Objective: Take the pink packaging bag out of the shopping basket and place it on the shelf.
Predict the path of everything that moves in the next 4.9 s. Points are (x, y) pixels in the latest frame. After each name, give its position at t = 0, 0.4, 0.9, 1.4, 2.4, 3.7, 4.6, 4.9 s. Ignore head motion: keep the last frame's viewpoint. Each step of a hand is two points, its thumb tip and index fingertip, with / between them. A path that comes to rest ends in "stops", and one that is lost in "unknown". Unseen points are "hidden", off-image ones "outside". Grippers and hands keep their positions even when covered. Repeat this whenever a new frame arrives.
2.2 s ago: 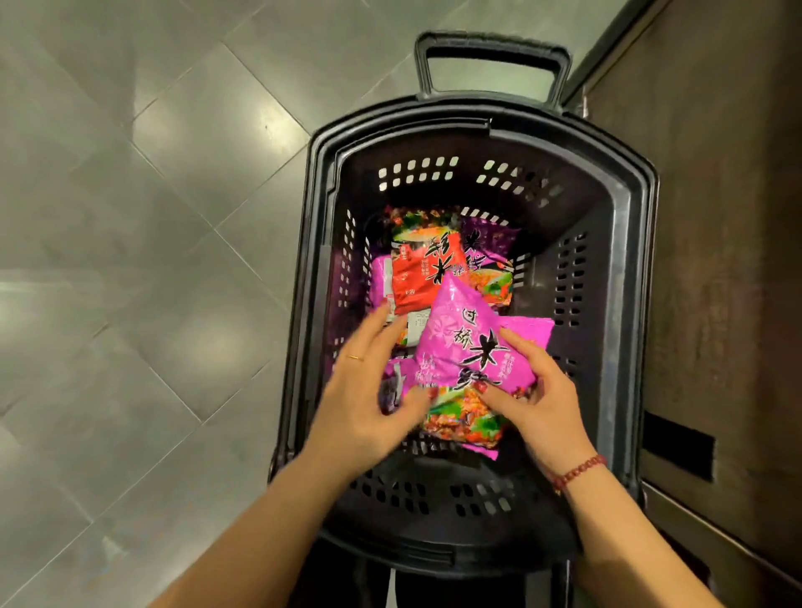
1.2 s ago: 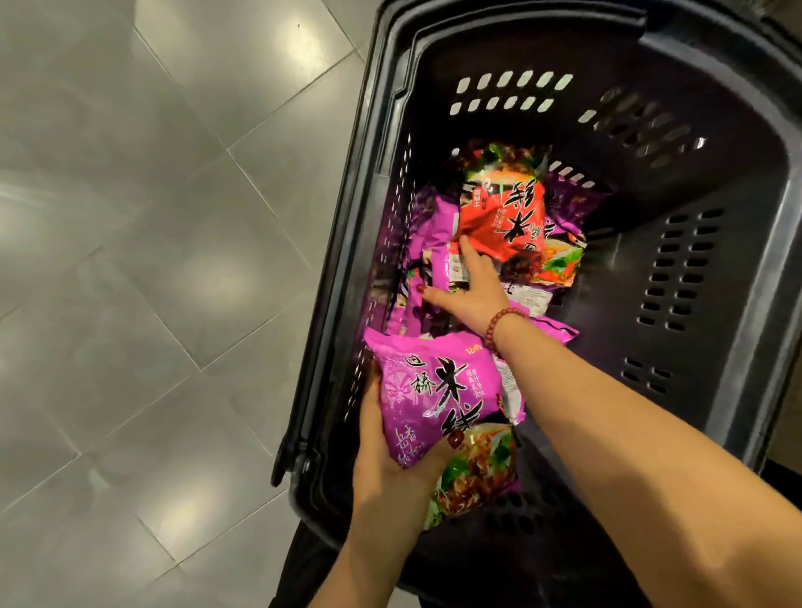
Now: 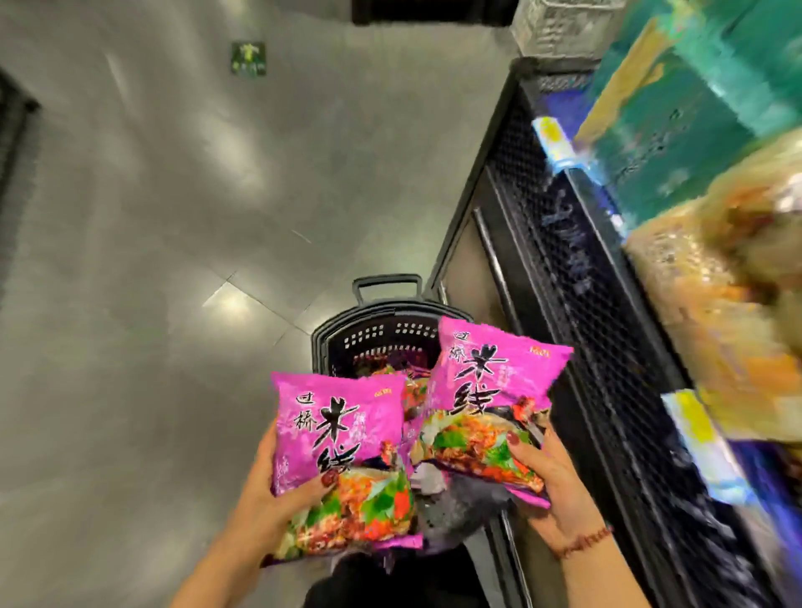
pink rice noodle bag: (342, 464) (489, 540) outside (763, 503) outside outside outside outside
pink rice noodle bag: (489, 404) outside outside outside outside outside stops
left hand: (339, 530)/(304, 415) outside/(431, 391) outside/(735, 439) (741, 530)/(699, 377) outside/(757, 370) outside outside outside
right hand: (494, 447)/(495, 402) outside/(686, 575) outside outside outside outside outside outside

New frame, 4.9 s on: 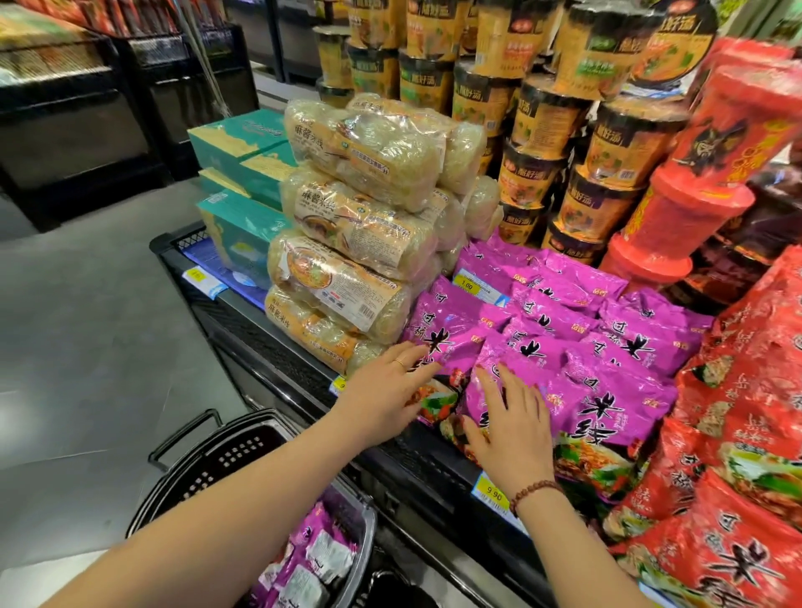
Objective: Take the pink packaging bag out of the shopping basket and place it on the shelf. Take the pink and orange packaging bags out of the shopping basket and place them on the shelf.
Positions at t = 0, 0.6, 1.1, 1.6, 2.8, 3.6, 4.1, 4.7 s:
pink rice noodle bag: hidden (321, 545) (321, 545) (321, 545) (284, 538) (270, 579) (267, 597) (241, 591)
pink rice noodle bag: hidden (283, 592) (283, 592) (283, 592) (283, 592) (283, 592) (320, 554) (294, 524)
left hand: (422, 404)/(439, 358) (149, 552)/(137, 506) outside/(87, 606) (211, 589)/(174, 578) (272, 583)/(238, 548) (272, 577)/(260, 578) (271, 592)/(261, 592) (240, 595)/(233, 592)
right hand: (465, 420)/(481, 373) (246, 515)/(244, 469) (211, 525)/(204, 497) (265, 555)/(263, 528) (268, 535)/(264, 531) (315, 536)/(315, 532) (315, 561)/(333, 543) (305, 519)/(302, 510)

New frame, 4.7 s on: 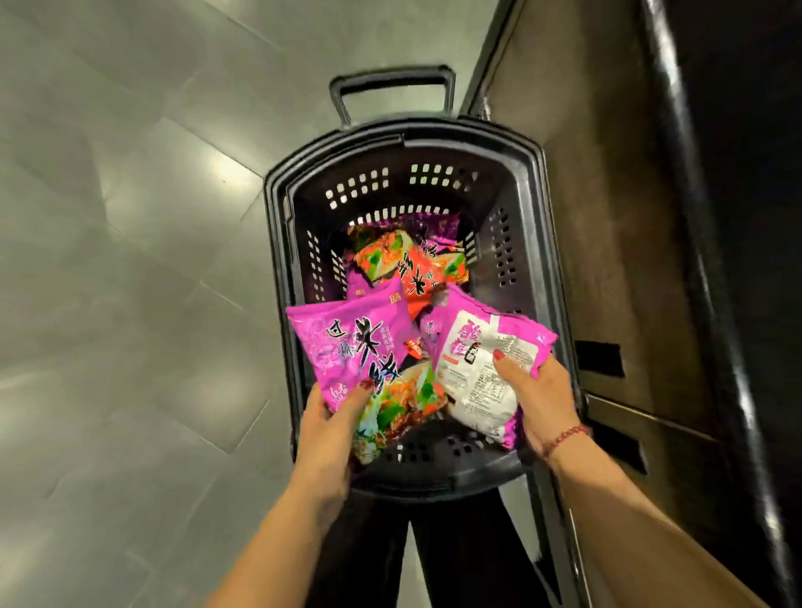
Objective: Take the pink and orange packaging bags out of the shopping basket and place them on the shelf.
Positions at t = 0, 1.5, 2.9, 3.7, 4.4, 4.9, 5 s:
pink rice noodle bag: (486, 366) hidden outside outside stops

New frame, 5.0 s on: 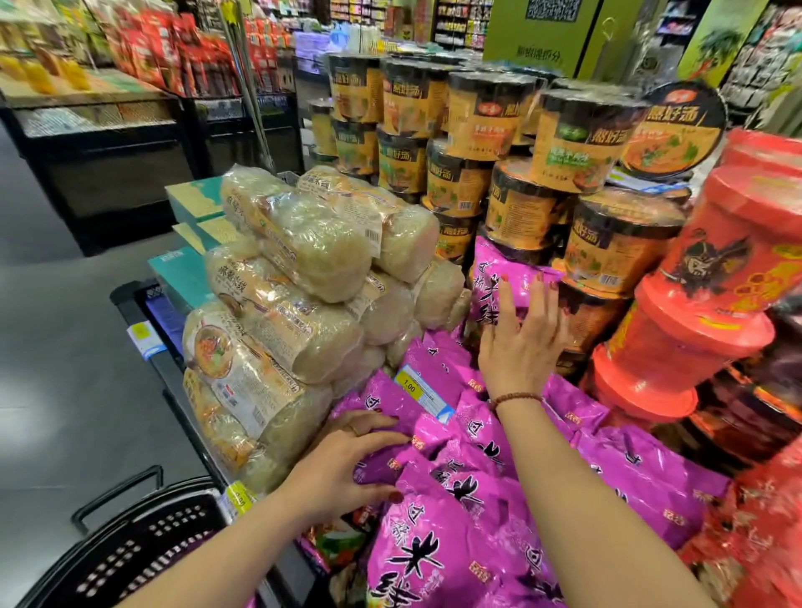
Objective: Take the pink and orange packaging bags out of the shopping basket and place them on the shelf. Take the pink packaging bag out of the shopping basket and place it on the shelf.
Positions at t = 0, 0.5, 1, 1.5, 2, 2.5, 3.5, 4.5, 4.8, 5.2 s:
orange rice noodle bag: hidden hidden hidden outside outside outside outside outside outside (166, 602)
left hand: (407, 492)/(411, 435) (395, 485)/(408, 433) (317, 471)/(332, 430) outside outside outside outside outside outside outside
right hand: (491, 327)/(507, 280) (479, 338)/(489, 292) (390, 392)/(406, 339) outside/(83, 528) outside/(94, 578) outside outside outside outside (176, 604)/(180, 598)

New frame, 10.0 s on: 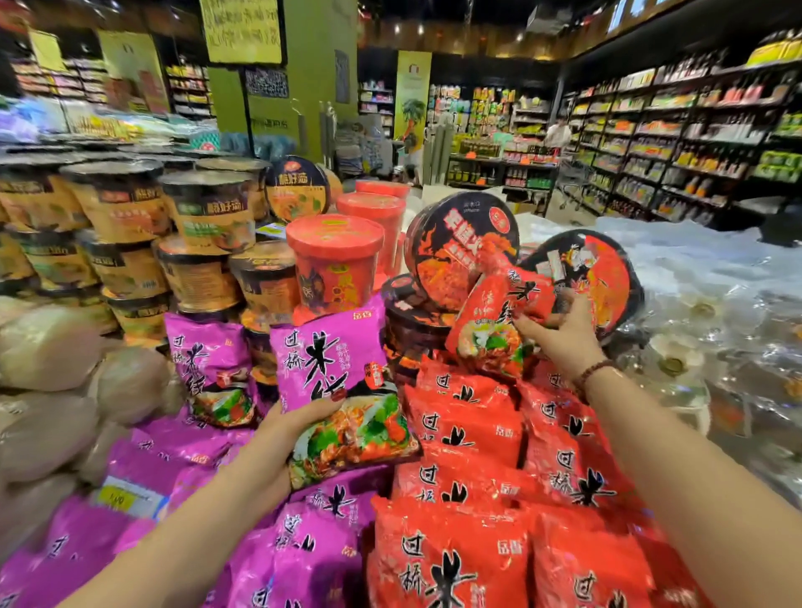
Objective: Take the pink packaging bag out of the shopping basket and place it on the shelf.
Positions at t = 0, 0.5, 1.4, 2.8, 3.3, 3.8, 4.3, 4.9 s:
pink rice noodle bag: (341, 392) (343, 394) (317, 406) (280, 391) (277, 388) (279, 390) (279, 390) hidden
orange rice noodle bag: (501, 320) (484, 325) (489, 337) (482, 338) (482, 338) (482, 338) hidden hidden
left hand: (353, 425)/(341, 410) (336, 442)/(328, 411) (321, 434)/(298, 410) outside/(130, 562) outside/(126, 562) (92, 607)/(103, 554) outside unknown
right hand: (514, 322)/(544, 298) (481, 333)/(502, 276) (458, 349)/(453, 304) (272, 399)/(286, 406) (246, 427)/(237, 370) (198, 461)/(192, 411) outside outside

